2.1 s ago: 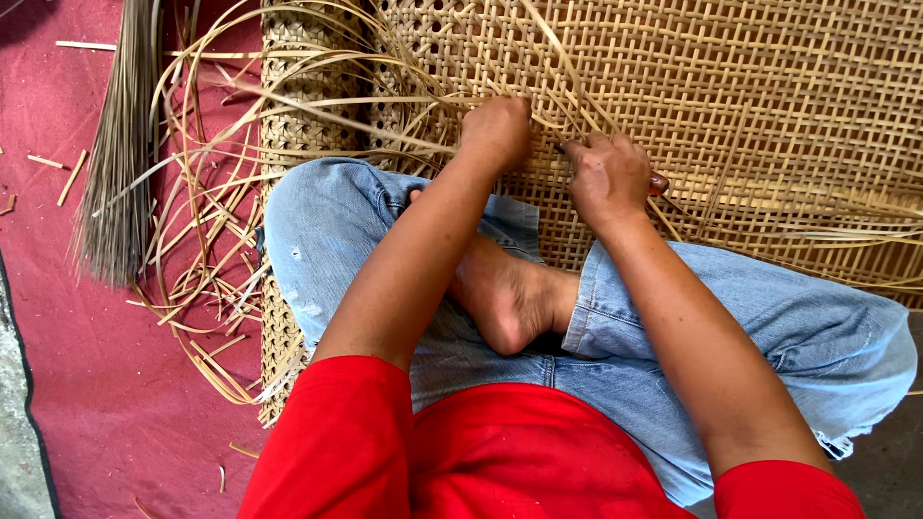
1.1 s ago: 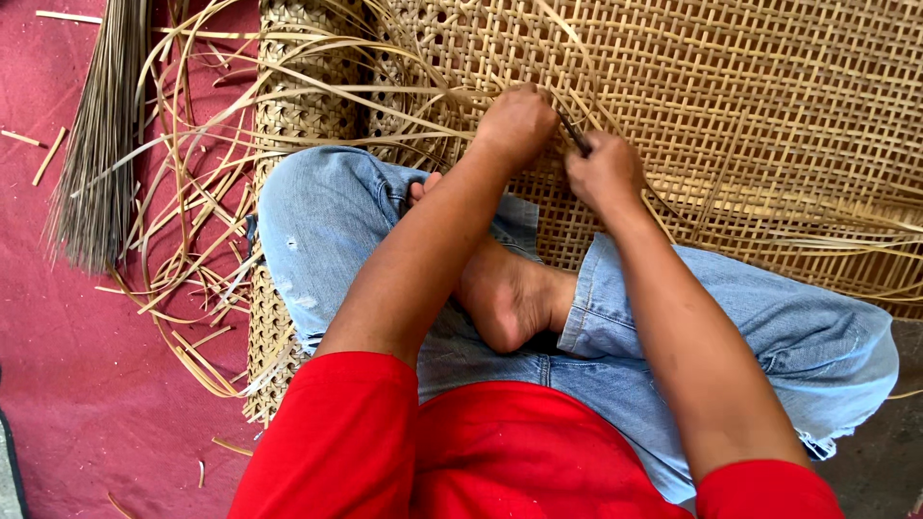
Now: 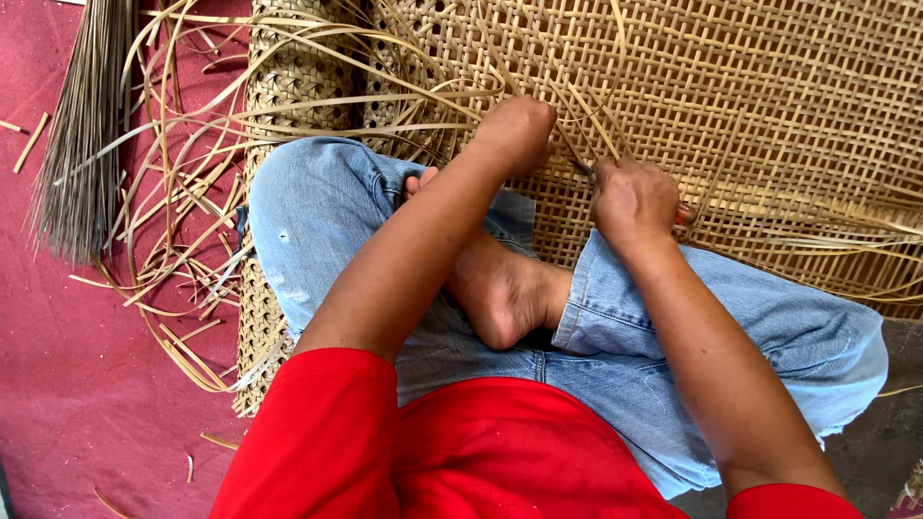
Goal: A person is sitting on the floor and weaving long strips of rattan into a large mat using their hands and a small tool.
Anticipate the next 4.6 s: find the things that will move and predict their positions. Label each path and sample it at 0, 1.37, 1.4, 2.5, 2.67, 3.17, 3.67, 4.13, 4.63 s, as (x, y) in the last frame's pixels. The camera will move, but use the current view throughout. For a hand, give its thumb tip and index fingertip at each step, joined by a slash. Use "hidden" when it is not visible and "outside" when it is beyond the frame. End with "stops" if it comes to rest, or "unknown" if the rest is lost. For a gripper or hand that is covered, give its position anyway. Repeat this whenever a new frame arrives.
red-handled metal weaving tool: (632, 192) (633, 190) (635, 192) (638, 198) (612, 160) (603, 167) (616, 201) (809, 373) (746, 259)
long rattan weaving strip: (568, 147) (568, 147) (568, 146) (574, 154) (575, 150) (576, 137) (592, 174) (679, 251) (633, 213)
left hand: (544, 145)/(539, 141) (547, 149)/(544, 150) (547, 146)/(543, 149) (550, 135)/(546, 142) (553, 140)/(553, 148) (552, 134)/(550, 139) (563, 149)/(564, 149) (520, 118)/(535, 97) (542, 143)/(518, 114)
right hand: (600, 176)/(602, 184) (601, 179)/(604, 182) (602, 180)/(606, 183) (599, 186)/(611, 190) (585, 177)/(596, 175) (593, 177)/(593, 173) (605, 214)/(614, 222) (816, 351)/(793, 370) (726, 237)/(721, 203)

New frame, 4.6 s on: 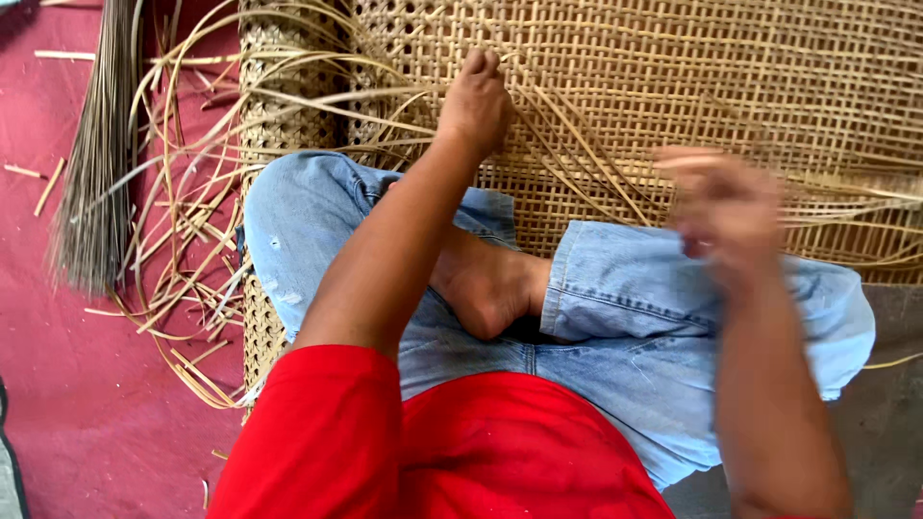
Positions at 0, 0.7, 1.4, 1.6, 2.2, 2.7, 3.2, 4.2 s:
red-handled metal weaving tool: (699, 231) (562, 160) (688, 256) (715, 236) (572, 172) (581, 166) (566, 169) (620, 126)
long rattan weaving strip: (591, 195) (539, 128) (596, 211) (589, 211) (549, 158) (553, 160) (542, 153) (559, 165)
left hand: (504, 136)/(480, 111) (509, 83)/(518, 84) (488, 121)/(508, 93) (482, 117)/(482, 117) (530, 155)/(530, 159) (531, 147)/(533, 141) (521, 146)/(528, 135) (535, 121)/(537, 118)
right hand: (681, 212)/(670, 177) (560, 170)/(574, 162) (671, 269)/(681, 282) (701, 256)/(713, 257) (564, 183)/(576, 175) (574, 178)/(577, 161) (559, 183)/(569, 176) (599, 128)/(585, 122)

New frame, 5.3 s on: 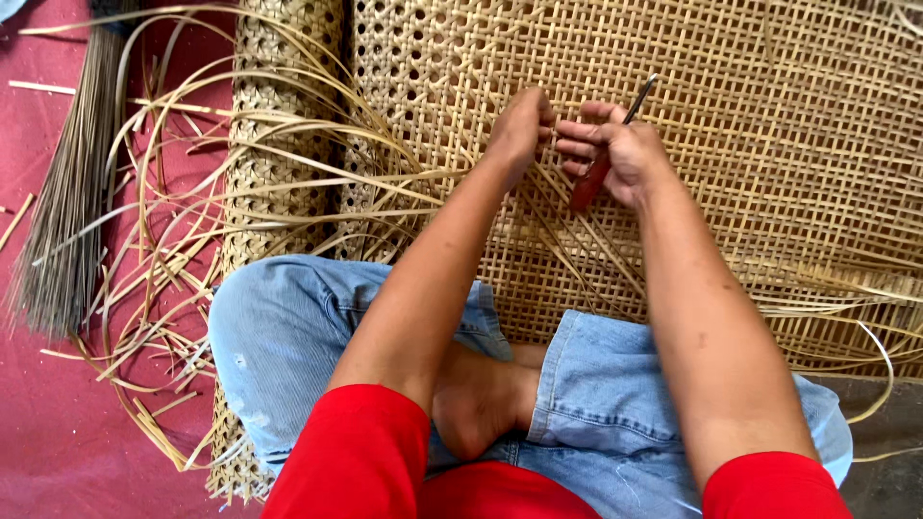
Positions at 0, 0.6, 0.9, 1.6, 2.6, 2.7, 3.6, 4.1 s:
red-handled metal weaving tool: (611, 147) (611, 98) (619, 65) (602, 59) (538, 209) (548, 199) (580, 265) (607, 323)
long rattan weaving strip: (551, 137) (556, 81) (569, 41) (555, 35) (512, 182) (511, 193) (610, 395) (558, 315)
left hand: (542, 100)/(547, 113) (543, 52)/(550, 74) (564, 8)/(569, 32) outside/(569, 6) (492, 171)/(493, 163) (486, 183)/(487, 171) (367, 265)/(321, 276) (535, 311)/(539, 306)
right hand: (591, 129)/(579, 111) (593, 80)/(581, 64) (605, 51)/(593, 21) (583, 43)/(574, 10) (533, 223)/(537, 215) (531, 221)/(533, 217) (805, 466)/(790, 442) (574, 328)/(570, 330)

